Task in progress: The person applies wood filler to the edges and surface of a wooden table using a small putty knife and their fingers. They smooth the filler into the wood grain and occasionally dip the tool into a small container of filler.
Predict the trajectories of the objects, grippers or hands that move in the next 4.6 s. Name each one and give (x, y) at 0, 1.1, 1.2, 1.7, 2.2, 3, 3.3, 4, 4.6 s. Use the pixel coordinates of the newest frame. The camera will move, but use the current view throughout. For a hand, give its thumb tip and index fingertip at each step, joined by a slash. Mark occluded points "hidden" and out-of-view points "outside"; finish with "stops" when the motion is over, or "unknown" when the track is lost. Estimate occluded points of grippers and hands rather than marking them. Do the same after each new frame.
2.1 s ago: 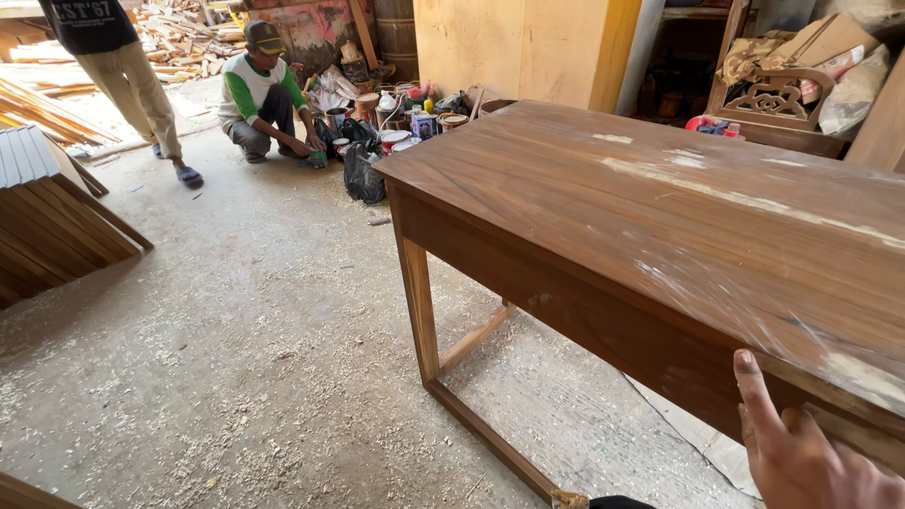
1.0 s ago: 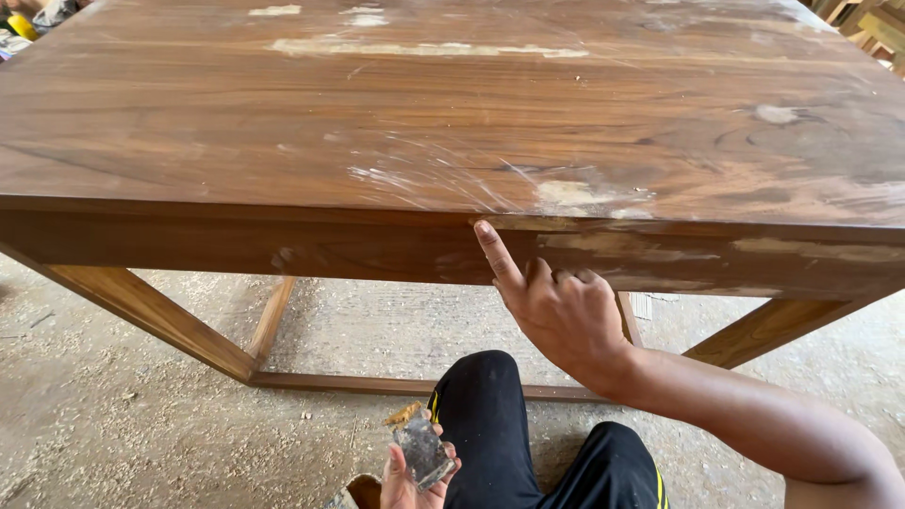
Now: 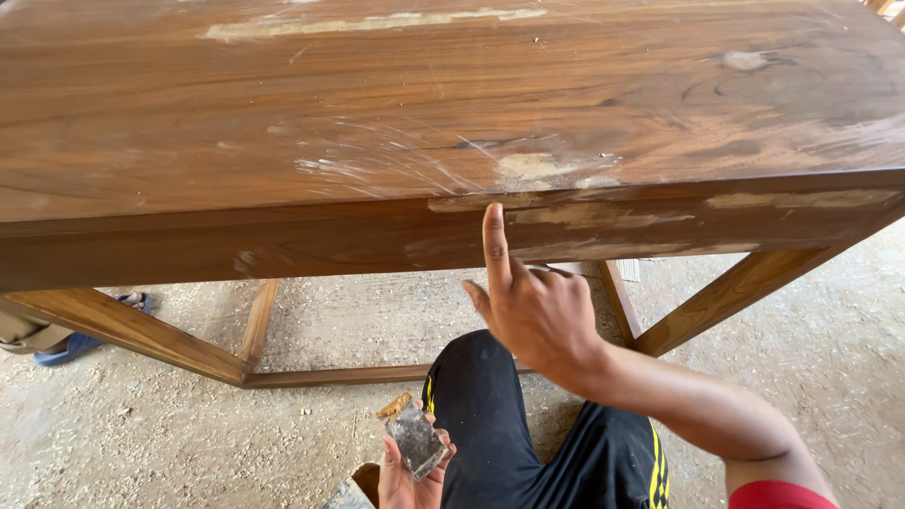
left hand: (383, 434)/(414, 403) (385, 435)/(417, 403) (380, 435)/(412, 403) (378, 439)/(413, 404) (380, 440)/(418, 404) (382, 430)/(419, 395) (386, 427)/(423, 392) (388, 419)/(430, 386) (382, 420)/(423, 385)
right hand: (462, 287)/(487, 208) (450, 271)/(459, 205) (477, 264)/(496, 201) (500, 306)/(534, 212) (469, 293)/(479, 202) (415, 259)/(444, 198) (435, 259)/(451, 200) (505, 242)/(548, 188) (525, 244)/(570, 192)

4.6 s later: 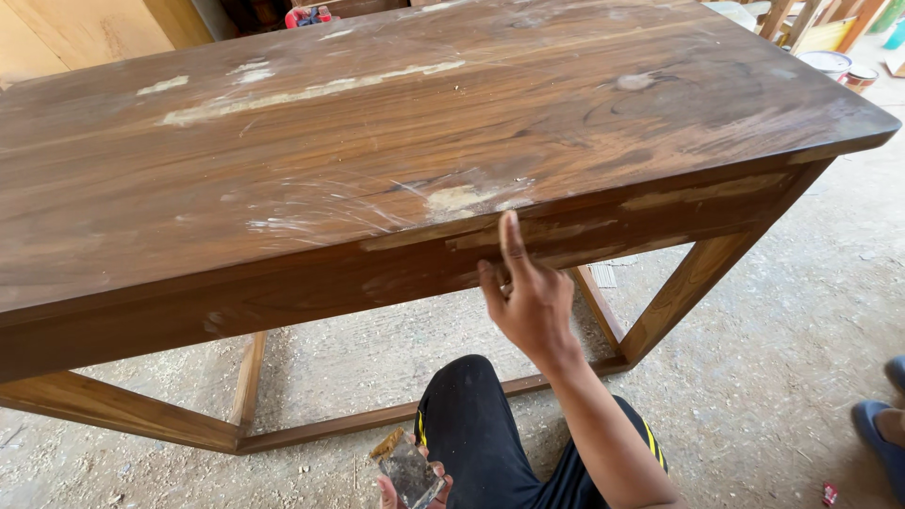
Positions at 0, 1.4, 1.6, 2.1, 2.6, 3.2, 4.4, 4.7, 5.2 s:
small metal putty knife: (407, 471) (430, 461) (465, 441) (494, 439) (489, 436) (442, 446) (440, 442) (441, 443) (440, 449)
left hand: (370, 459)/(409, 418) (397, 455)/(430, 419) (432, 443)/(463, 417) (463, 439)/(489, 425) (459, 434)/(487, 423) (413, 445)/(443, 422) (411, 441)/(439, 420) (410, 441)/(439, 420) (409, 449)/(437, 426)
right hand: (476, 267)/(504, 214) (555, 294)/(587, 252) (532, 372)/(524, 349) (501, 450)/(481, 409) (499, 441)/(484, 415) (480, 276)/(505, 216) (498, 255)/(499, 216) (476, 265)/(472, 227) (489, 294)/(498, 233)

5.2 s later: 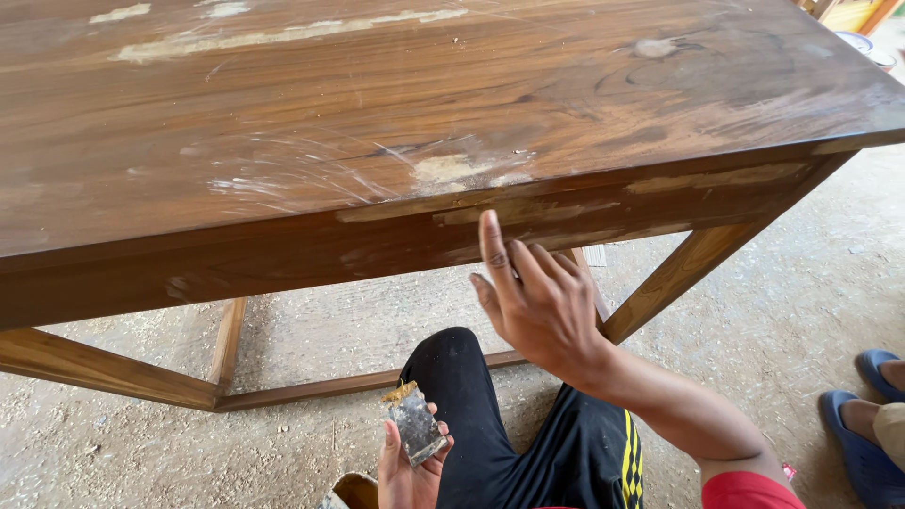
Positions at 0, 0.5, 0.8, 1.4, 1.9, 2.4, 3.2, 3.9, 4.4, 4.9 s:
right hand: (471, 274)/(485, 211) (484, 254)/(516, 190) (453, 269)/(471, 203) (448, 270)/(468, 202) (448, 269)/(486, 199) (475, 251)/(532, 187) (413, 264)/(424, 204) (417, 268)/(441, 202) (438, 258)/(481, 195) (441, 252)/(467, 191)

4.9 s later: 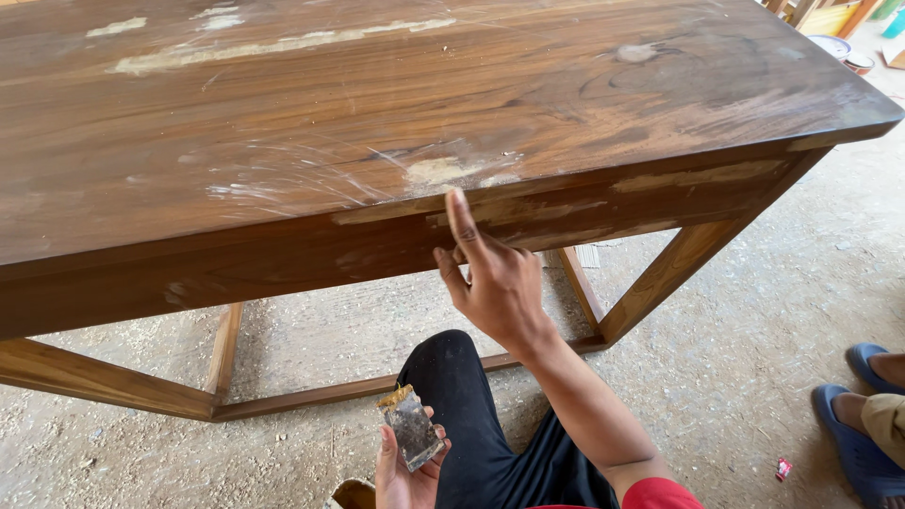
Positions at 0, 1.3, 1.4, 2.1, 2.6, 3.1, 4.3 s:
small metal putty knife: (410, 428) (400, 430) (393, 431) (357, 447) (365, 448) (388, 443) (382, 470)
wide filler-smeared metal scraper: hidden outside outside outside outside outside (369, 493)
left hand: (379, 426)/(408, 406) (368, 432)/(400, 408) (362, 434)/(394, 411) (325, 461)/(358, 429) (347, 471)/(357, 431) outside outside/(331, 490)
right hand: (435, 253)/(458, 193) (363, 261)/(367, 195) (344, 267)/(338, 201) (378, 382)/(370, 367) (386, 446)/(381, 447) (399, 466)/(384, 451) (399, 488)/(377, 466)

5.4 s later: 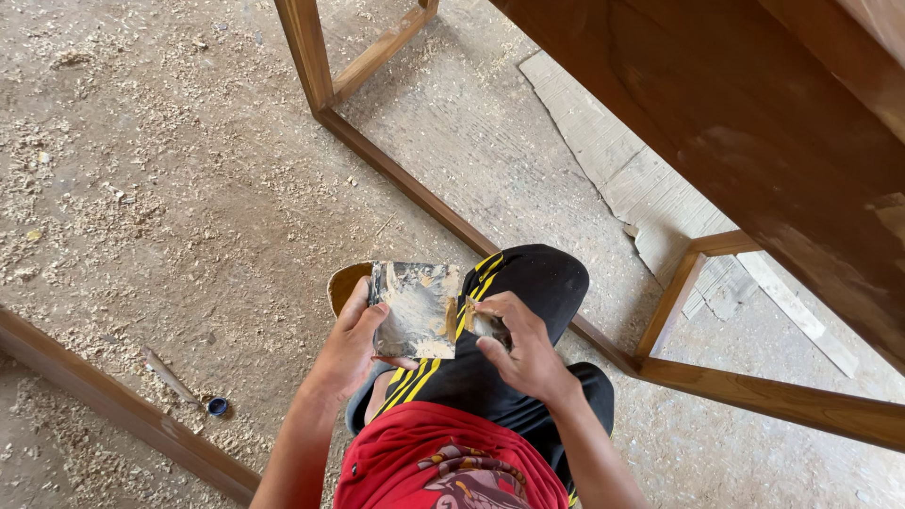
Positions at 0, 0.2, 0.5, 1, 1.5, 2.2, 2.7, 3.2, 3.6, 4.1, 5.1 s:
small metal putty knife: (484, 321) (484, 323) (484, 323) (474, 347) (476, 346) (462, 310) (382, 317) (360, 310) (348, 280) stops
wide filler-smeared metal scraper: (414, 310) (418, 310) (418, 310) (420, 318) (423, 325) (395, 304) (334, 304) (326, 315) (298, 318) (288, 320) (291, 323)
left hand: (384, 301)/(398, 281) (388, 303)/(403, 282) (387, 304)/(401, 284) (385, 309)/(397, 280) (389, 314)/(402, 282) (359, 299)/(369, 273) (318, 301)/(317, 283) (312, 291)/(307, 284) (281, 293)/(276, 290) (263, 298)/(263, 291) (268, 307)/(267, 300)
right hand: (481, 339)/(481, 306) (476, 349)/(480, 314) (478, 350)/(482, 320) (475, 322)/(462, 355) (474, 320)/(464, 355) (458, 326)/(460, 302) (378, 322)/(395, 305) (338, 306)/(363, 289) (336, 260)/(353, 270) (332, 262)/(333, 260) (330, 280)/(336, 279)

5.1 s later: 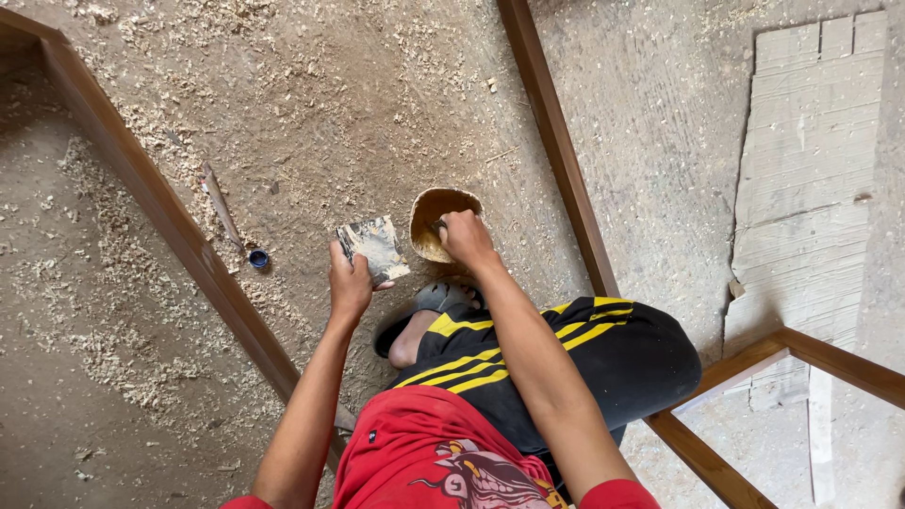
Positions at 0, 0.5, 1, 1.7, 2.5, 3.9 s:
small metal putty knife: (440, 228) hidden hidden hidden (466, 199) (442, 219)
wide filler-smeared metal scraper: (372, 250) (368, 247) (368, 248) (371, 236) (393, 154) (420, 181)
small filler container: (443, 225) (443, 225) (443, 225) (443, 225) (443, 225) (446, 243)
left hand: (361, 232)/(361, 220) (359, 227)/(357, 215) (357, 232)/(357, 220) (355, 223)/(348, 205) (374, 149)/(374, 132) (411, 179)/(413, 164)
right hand: (429, 219)/(435, 219) (430, 218)/(430, 222) (438, 204)/(440, 209) (439, 212)/(440, 205) (469, 193)/(467, 193) (449, 235)/(451, 232)

